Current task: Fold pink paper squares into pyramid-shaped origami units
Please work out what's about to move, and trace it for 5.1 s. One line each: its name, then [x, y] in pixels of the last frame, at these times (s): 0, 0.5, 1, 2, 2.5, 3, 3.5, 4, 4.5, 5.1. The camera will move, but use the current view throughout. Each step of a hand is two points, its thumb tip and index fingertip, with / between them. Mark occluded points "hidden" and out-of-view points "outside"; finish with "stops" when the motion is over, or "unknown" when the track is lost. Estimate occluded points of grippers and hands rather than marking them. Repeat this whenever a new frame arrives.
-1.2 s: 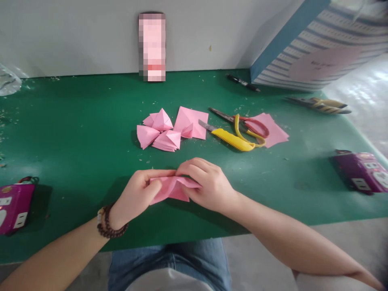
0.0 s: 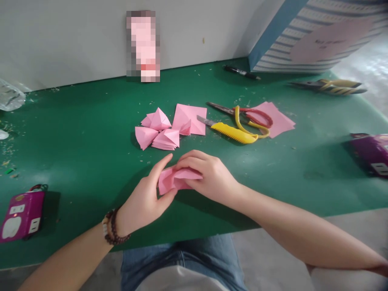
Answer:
pink origami paper: [175, 179] [177, 180] [179, 175] [181, 190] [180, 189] [180, 190] [180, 190] [181, 190] [177, 181] [171, 177]
left hand: [175, 188]/[172, 155] [176, 186]/[172, 152] [172, 174]/[169, 172] [176, 176]/[169, 176] [174, 172]/[169, 169] [175, 181]/[171, 173] [175, 183]/[176, 174] [180, 184]/[179, 172] [165, 178]/[173, 164] [161, 171]/[166, 159]
right hand: [178, 173]/[176, 171] [177, 172]/[175, 172] [181, 166]/[174, 164] [182, 175]/[177, 175] [180, 173]/[180, 176] [178, 177]/[175, 176] [185, 173]/[178, 176] [184, 175]/[175, 179] [181, 167]/[172, 158] [181, 154]/[172, 166]

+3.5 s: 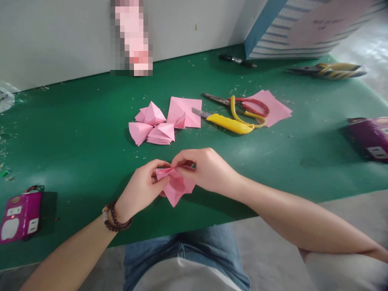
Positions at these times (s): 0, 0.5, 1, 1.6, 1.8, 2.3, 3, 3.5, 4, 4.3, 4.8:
pink origami paper: [176, 184] [177, 184] [173, 175] [166, 171] [166, 171] [170, 174] [168, 171] [170, 173] [172, 172] [174, 176] [169, 173]
left hand: [171, 177]/[172, 168] [175, 178]/[175, 166] [160, 173]/[168, 159] [156, 166]/[160, 153] [155, 166]/[160, 154] [161, 169]/[167, 162] [156, 164]/[162, 156] [156, 165]/[165, 158] [162, 167]/[168, 161] [166, 170]/[171, 164] [163, 166]/[167, 165]
right hand: [180, 167]/[173, 170] [179, 168]/[170, 173] [174, 160]/[166, 152] [175, 148]/[167, 161] [172, 163]/[167, 163] [176, 164]/[174, 166] [179, 179]/[170, 163] [178, 183]/[169, 163] [180, 161]/[175, 164] [180, 167]/[177, 167] [176, 165]/[173, 164]

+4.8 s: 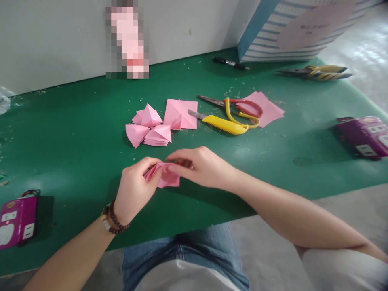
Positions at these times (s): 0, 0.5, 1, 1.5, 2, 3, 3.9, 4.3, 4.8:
pink origami paper: [166, 175] [164, 168] [167, 173] [166, 174] [167, 170] [169, 179] [169, 182] [169, 180] [171, 183]
left hand: [160, 167]/[164, 166] [158, 165]/[159, 163] [163, 171]/[166, 169] [164, 169]/[167, 159] [161, 167]/[162, 159] [166, 168]/[162, 171] [165, 169]/[161, 166] [164, 169]/[163, 168] [171, 174]/[164, 160]
right hand: [173, 166]/[170, 166] [172, 166]/[165, 154] [176, 168]/[167, 162] [174, 169]/[160, 158] [174, 163]/[170, 159] [167, 165]/[166, 164] [166, 168]/[169, 168] [168, 177]/[174, 179] [171, 177]/[180, 181]

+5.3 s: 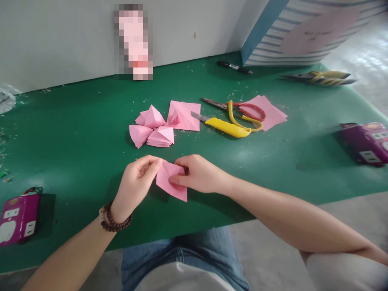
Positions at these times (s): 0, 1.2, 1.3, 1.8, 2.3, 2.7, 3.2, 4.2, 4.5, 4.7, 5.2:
pink origami paper: [172, 179] [168, 176] [167, 177] [167, 176] [163, 176] [162, 174] [168, 163] [163, 174] [167, 175] [167, 176] [169, 178]
left hand: [163, 161]/[165, 167] [160, 162]/[164, 161] [165, 163]/[164, 160] [170, 168]/[166, 164] [163, 175]/[169, 167] [165, 171]/[168, 166] [166, 167]/[171, 163] stops
right hand: [171, 177]/[183, 178] [181, 168]/[172, 173] [180, 170]/[171, 173] [172, 168]/[173, 170] [172, 172]/[175, 175] [168, 173]/[173, 173] [175, 161]/[175, 162] [174, 165]/[171, 168] [178, 165]/[175, 171] [178, 165]/[175, 171] [173, 166]/[173, 167]

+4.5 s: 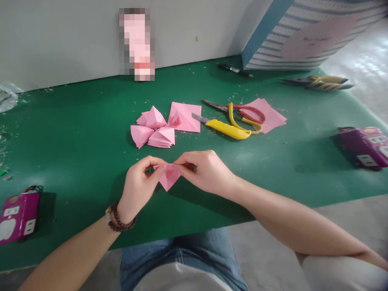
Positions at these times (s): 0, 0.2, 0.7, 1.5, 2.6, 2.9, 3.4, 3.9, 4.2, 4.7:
pink origami paper: [167, 175] [168, 176] [170, 178] [170, 171] [170, 149] [172, 128] [170, 132] [176, 131] stops
folded pink origami unit: [175, 119] [175, 119] [175, 119] [175, 119] [175, 119] [175, 119] [175, 119] [175, 119] [175, 119] [185, 109]
left hand: [167, 165]/[168, 166] [167, 164]/[168, 166] [168, 166]/[170, 167] [165, 160]/[166, 153] [161, 159]/[154, 138] [155, 154]/[156, 138] [166, 162]/[172, 149] [165, 162]/[172, 155] stops
right hand: [179, 165]/[175, 171] [179, 165]/[175, 171] [174, 166]/[174, 168] [178, 159]/[171, 161] [175, 150]/[172, 140] [174, 128]/[178, 125] [177, 130]/[175, 127] [191, 127]/[190, 131] [188, 121]/[190, 127] [193, 107]/[188, 97]

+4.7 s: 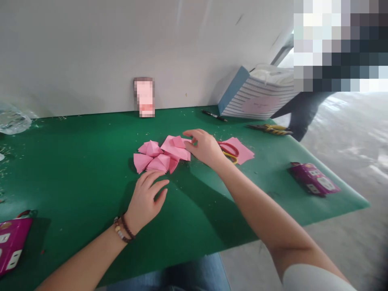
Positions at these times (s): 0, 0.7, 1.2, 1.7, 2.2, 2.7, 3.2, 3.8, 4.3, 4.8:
pink origami paper: [173, 164] [178, 178] [150, 190] [149, 191] hidden hidden hidden hidden hidden hidden
folded pink origami unit: [179, 143] [197, 158] [158, 184] [153, 186] [153, 183] [153, 182] [151, 178] [149, 182] stops
creased pink paper square: [176, 150] [176, 150] [176, 150] [176, 150] [176, 150] [176, 150] [175, 147] [171, 201] [175, 205] [174, 200]
left hand: [163, 188]/[170, 182] [174, 177]/[175, 178] [150, 191]/[148, 193] [150, 198]/[145, 184] [156, 186]/[156, 175] [154, 183]/[155, 176] [150, 182]/[155, 175] [161, 219]/[152, 192] [170, 226]/[175, 226] [167, 209]/[171, 214]
right hand: [186, 142]/[182, 135] [200, 157]/[196, 149] [158, 180]/[159, 176] [163, 185]/[161, 181] [166, 181]/[164, 180] [171, 179]/[162, 176] [186, 157]/[180, 156] [192, 217]/[183, 219] [187, 231]/[180, 230] [185, 210]/[184, 211]

